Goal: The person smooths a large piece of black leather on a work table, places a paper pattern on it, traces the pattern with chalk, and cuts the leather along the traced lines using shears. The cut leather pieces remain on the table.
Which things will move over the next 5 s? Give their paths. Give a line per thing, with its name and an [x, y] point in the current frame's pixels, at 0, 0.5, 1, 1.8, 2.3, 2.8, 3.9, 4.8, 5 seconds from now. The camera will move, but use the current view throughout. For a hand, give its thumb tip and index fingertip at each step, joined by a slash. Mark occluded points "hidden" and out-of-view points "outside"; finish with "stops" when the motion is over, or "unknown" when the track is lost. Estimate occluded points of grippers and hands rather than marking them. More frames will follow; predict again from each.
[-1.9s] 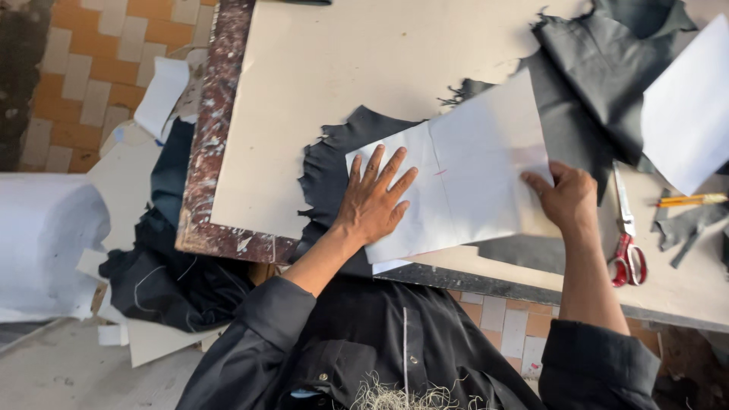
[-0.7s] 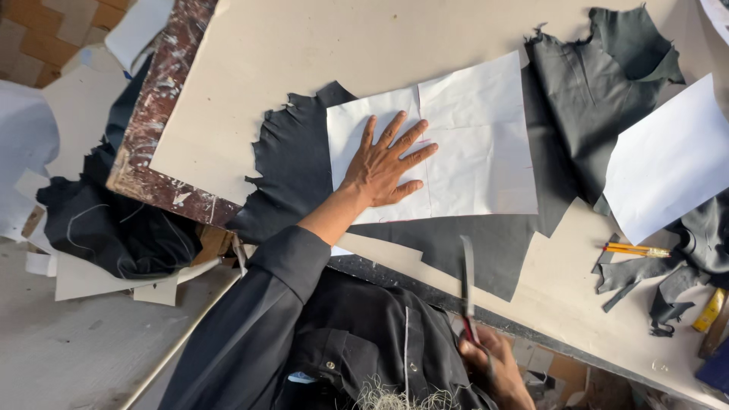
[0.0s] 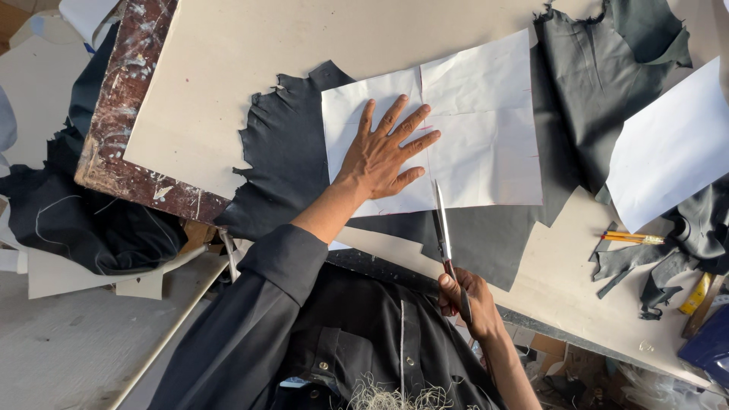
red-handled shears: [448, 262] [447, 258] [448, 238] [444, 213] [453, 225] [609, 255] [545, 307] stops
smaller white paper pattern piece: [374, 146] [379, 147] [383, 148] [382, 148] [377, 153] [389, 146] [365, 145] [361, 182] [364, 182]
larger white paper pattern piece: [481, 125] [507, 146] stops
left hand: [424, 171]/[438, 134] [421, 170]/[436, 129] [405, 173]/[430, 116] [403, 176]/[424, 111] [401, 180]/[420, 112] [412, 184]/[422, 144] [339, 113]/[333, 69] [249, 188]/[226, 165] [245, 185]/[214, 175]
right hand: [443, 276]/[446, 297] [439, 270]/[443, 289] [436, 250]/[440, 270] [430, 220]/[436, 243] [446, 243]/[447, 258] [575, 273]/[600, 272] [376, 211]/[381, 193] [372, 216]/[375, 183] [367, 215]/[371, 180]

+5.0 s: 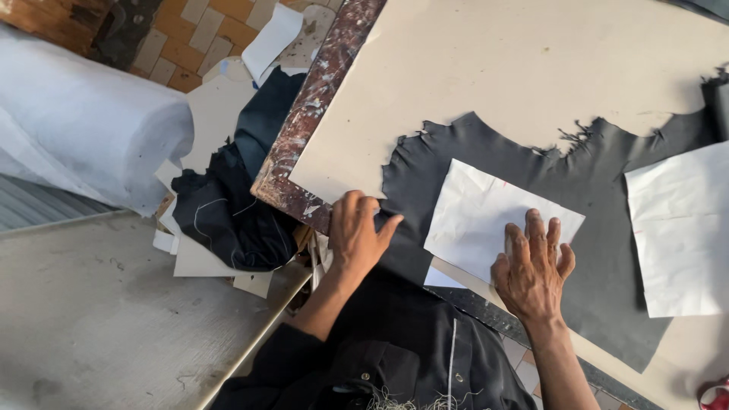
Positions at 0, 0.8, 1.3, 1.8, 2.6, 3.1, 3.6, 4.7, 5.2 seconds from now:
smaller white paper pattern piece: [499, 224] [477, 217] [476, 218] [471, 222] [480, 215] [483, 209] [481, 212] [476, 208] [456, 198]
left hand: [395, 215]/[373, 204] [421, 155]/[407, 140] [431, 137]/[416, 125] [424, 146]/[427, 132] [462, 230]/[472, 191] [480, 232]/[495, 192] [482, 232]/[497, 193] [469, 217]/[487, 187] [483, 223]/[484, 180]
right hand: [498, 256]/[507, 223] [421, 224]/[428, 185] [419, 225]/[427, 187] [418, 224]/[426, 187] [513, 249]/[526, 222] [510, 243]/[522, 218] [515, 242]/[527, 218] [509, 239]/[520, 213] [495, 234]/[510, 204]

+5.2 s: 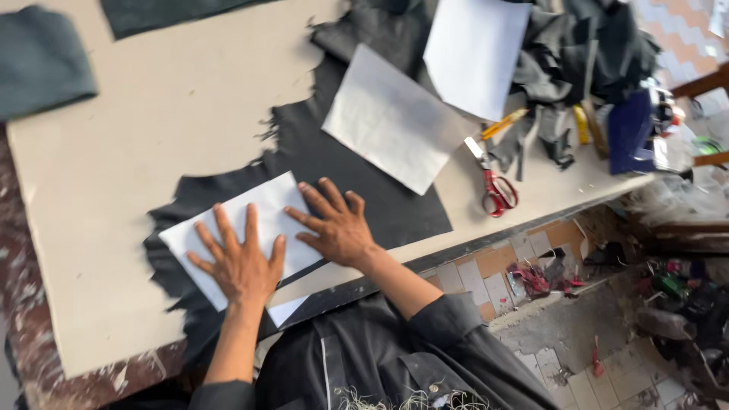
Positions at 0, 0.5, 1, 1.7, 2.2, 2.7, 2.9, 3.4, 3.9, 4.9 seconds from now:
small white chalk: hidden hidden hidden hidden hidden hidden [170, 272] [205, 318] [153, 285] [130, 252]
black leather scrap with strips: [513, 142] [538, 139] [561, 137] [541, 147] hidden hidden hidden hidden hidden hidden
left hand: [284, 238]/[254, 208] [286, 239]/[255, 210] [292, 245]/[260, 216] [293, 232]/[262, 203] [258, 230]/[217, 198] [286, 240]/[260, 209] [261, 247]/[227, 219] [260, 260]/[227, 224] [262, 260]/[237, 224] [263, 253]/[244, 227]
right hand: [301, 238]/[288, 210] [503, 142]/[514, 104] [585, 115]/[585, 103] [563, 120]/[575, 108] [407, 75]/[413, 66] [255, 161]/[252, 149] [183, 267]/[171, 266] [207, 300]/[197, 320] [151, 283]/[141, 285] [135, 249]/[124, 244]

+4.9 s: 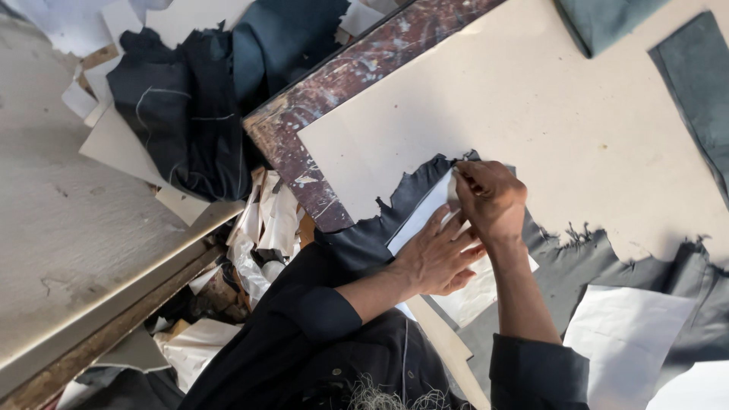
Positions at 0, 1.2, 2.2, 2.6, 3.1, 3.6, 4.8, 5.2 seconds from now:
red-handled shears: outside outside outside outside outside [650, 357] [648, 345] [648, 345]
smaller white paper pattern piece: [459, 248] [459, 248] [459, 248] [459, 248] [459, 248] [459, 248] [477, 255] [475, 259]
small white chalk: [456, 171] [528, 242] [554, 280] outside hidden hidden hidden hidden
left hand: [470, 276]/[485, 247] [476, 276]/[505, 247] [481, 279]/[508, 252] [486, 283]/[514, 259] [481, 275]/[508, 251] [479, 278]/[506, 254] [428, 241]/[458, 210] [429, 247]/[454, 212]
right hand: [461, 175]/[464, 165] [529, 241]/[532, 231] [557, 285]/[561, 279] outside outside [639, 354]/[657, 363] [481, 317]/[515, 294] [482, 320]/[515, 297]

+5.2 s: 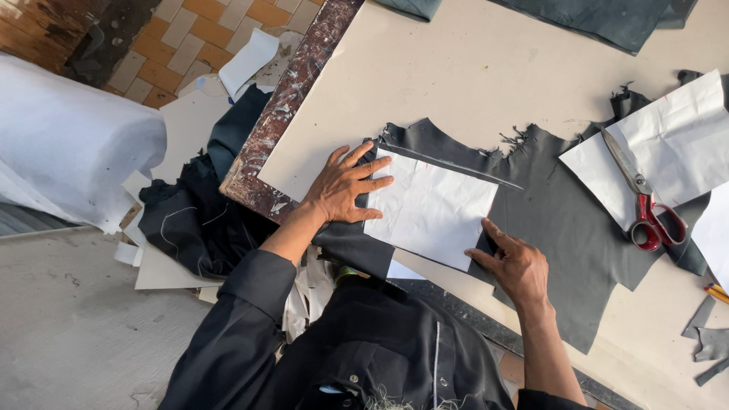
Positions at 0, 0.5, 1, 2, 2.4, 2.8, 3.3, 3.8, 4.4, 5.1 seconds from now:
small white chalk: hidden hidden hidden [399, 252] [398, 258] [398, 263] [507, 221] [491, 189] [480, 228] [528, 290]
left hand: [383, 220]/[389, 184] [381, 220]/[388, 182] [407, 221]/[423, 201] [406, 214]/[437, 221] [434, 218]/[440, 196] [434, 217]/[440, 188] [441, 243]/[443, 208] [438, 259]/[466, 206] [442, 260]/[471, 204] [383, 195]/[376, 164]
right hand: [468, 256]/[486, 222] [465, 256]/[484, 221] [463, 255]/[481, 220] [407, 256]/[402, 246] [366, 251]/[364, 242] [409, 264]/[403, 255] [509, 225]/[512, 221] [490, 192]/[496, 185] [479, 231]/[484, 224] [527, 290]/[529, 285]

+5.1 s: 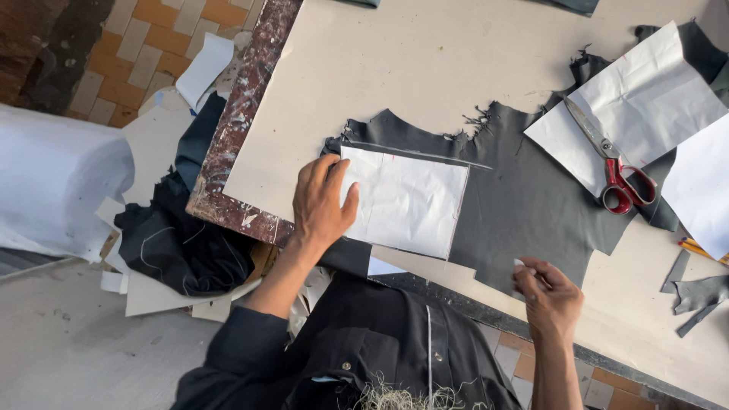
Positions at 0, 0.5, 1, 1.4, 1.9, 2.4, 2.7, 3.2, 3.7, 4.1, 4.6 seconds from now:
smaller white paper pattern piece: [401, 202] [389, 205] [393, 205] [393, 205] [389, 213] [413, 234] [499, 241] [508, 227] [546, 221] [513, 235] [519, 235]
small white chalk: [519, 264] [401, 162] [381, 156] [387, 161] [513, 176] hidden hidden hidden hidden hidden hidden
left hand: [361, 189]/[350, 159] [385, 244]/[384, 208] [390, 249]/[387, 214] [390, 251]/[387, 216] [415, 263]/[402, 204] [445, 267]/[439, 234] [452, 235]/[472, 225] [454, 226]/[464, 193] [480, 248]/[467, 217] [481, 214]/[492, 189] [493, 209]/[511, 184]
right hand: [518, 265]/[520, 259] [404, 162]/[401, 154] [388, 155]/[385, 150] [395, 156]/[388, 156] [514, 178]/[514, 168] [572, 295]/[560, 295] [531, 279]/[511, 285] [535, 254]/[556, 264] [536, 261]/[526, 273] [555, 290]/[561, 279] [538, 294]/[563, 278]

